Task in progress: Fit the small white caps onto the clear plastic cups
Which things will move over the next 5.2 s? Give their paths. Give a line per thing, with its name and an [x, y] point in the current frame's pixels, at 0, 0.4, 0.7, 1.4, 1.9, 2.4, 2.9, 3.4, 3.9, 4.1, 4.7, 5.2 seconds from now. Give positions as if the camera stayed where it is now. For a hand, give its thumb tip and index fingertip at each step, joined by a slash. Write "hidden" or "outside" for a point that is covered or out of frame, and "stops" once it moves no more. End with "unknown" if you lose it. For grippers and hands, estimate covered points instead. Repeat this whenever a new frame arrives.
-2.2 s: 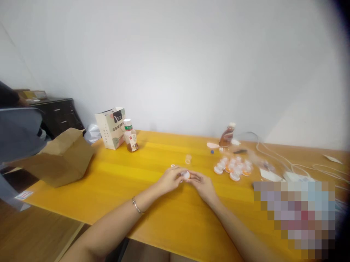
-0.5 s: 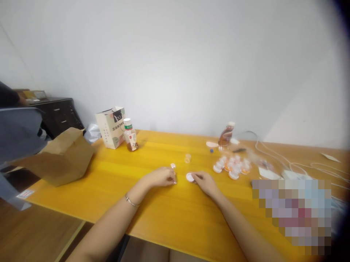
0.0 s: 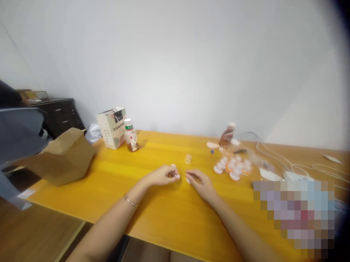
small white patterned cap: [177, 176] [183, 174] [179, 173] [187, 175] [190, 172] [186, 176] [183, 179] [183, 178] [184, 178] [183, 178] [189, 173] [189, 173]
small white patterned cap: hidden hidden [173, 174] [175, 188] [175, 188] [184, 173] [182, 174] [182, 175] [183, 176] [183, 175] [189, 171] [189, 172]
left hand: [177, 178]/[178, 177] [180, 172]/[180, 168] [173, 171]/[176, 171] [186, 175]/[185, 176] [175, 194]/[181, 188] [183, 174]/[183, 173] [182, 173]/[182, 172] [183, 174]/[183, 173] [183, 174]/[183, 174] [183, 174]/[185, 174] [175, 170]/[177, 171] [178, 169]/[181, 168]
right hand: [188, 175]/[186, 173] [187, 176]/[186, 174] [188, 175]/[188, 175] [187, 175]/[185, 174] [190, 172]/[190, 170] [186, 176]/[185, 176] [184, 178]/[182, 178] [184, 178]/[182, 179] [184, 177]/[184, 180] [187, 176]/[186, 179] [190, 173]/[189, 171] [189, 173]/[189, 172]

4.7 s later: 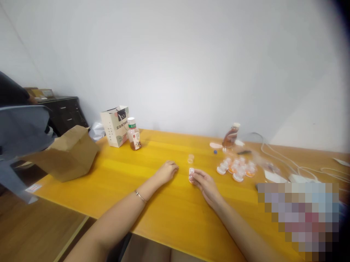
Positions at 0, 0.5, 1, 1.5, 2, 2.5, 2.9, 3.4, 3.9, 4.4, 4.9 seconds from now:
small white patterned cap: [191, 173] [191, 173] [188, 176] [187, 177] [187, 177] [187, 177] [186, 178] [187, 175] [183, 171] [187, 177] [188, 179]
small white patterned cap: [191, 171] [191, 172] [188, 174] [187, 175] [187, 176] [187, 176] [186, 177] [187, 174] [183, 170] [187, 177] [188, 178]
small white patterned cap: hidden [180, 167] [186, 172] [186, 173] [187, 175] [186, 175] [186, 176] [186, 172] [183, 169] [187, 176] [188, 177]
left hand: [177, 169]/[179, 171] [180, 168]/[184, 168] [187, 174]/[189, 172] [185, 173]/[190, 171] [182, 175]/[188, 174] [184, 175]/[188, 174] [183, 176]/[190, 176] [186, 176]/[189, 171] [185, 170]/[186, 169] [186, 177]/[192, 176] [187, 177]/[192, 179]
right hand: [192, 173]/[192, 171] [192, 173]/[192, 172] [190, 175]/[188, 173] [189, 176]/[188, 174] [189, 176]/[187, 175] [189, 176]/[187, 174] [189, 177]/[187, 176] [190, 175]/[190, 175] [192, 177]/[195, 170] [186, 182]/[187, 179] [186, 182]/[186, 179]

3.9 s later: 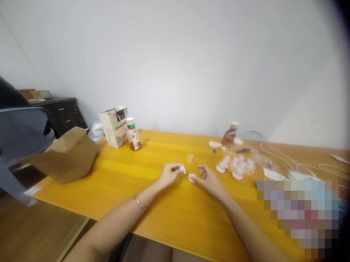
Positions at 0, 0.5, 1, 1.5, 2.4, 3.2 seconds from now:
small white patterned cap: [183, 170] [186, 177] [187, 178] [187, 178] hidden hidden
small white patterned cap: [183, 170] [186, 176] [187, 177] [187, 177] hidden hidden
small white patterned cap: [182, 168] [186, 175] [187, 176] [187, 176] hidden hidden
clear plastic cup: [190, 158] [190, 158] [190, 158] [190, 158] [188, 173] [185, 170]
left hand: [184, 170]/[186, 168] [186, 176]/[191, 175] [186, 176]/[192, 178] [190, 162]/[192, 153] [189, 176]/[192, 168] [186, 173]/[187, 165]
right hand: [191, 177]/[195, 169] [186, 182]/[186, 178] [186, 182]/[186, 179] [186, 183]/[186, 177] [187, 182]/[188, 180] [186, 176]/[187, 172]

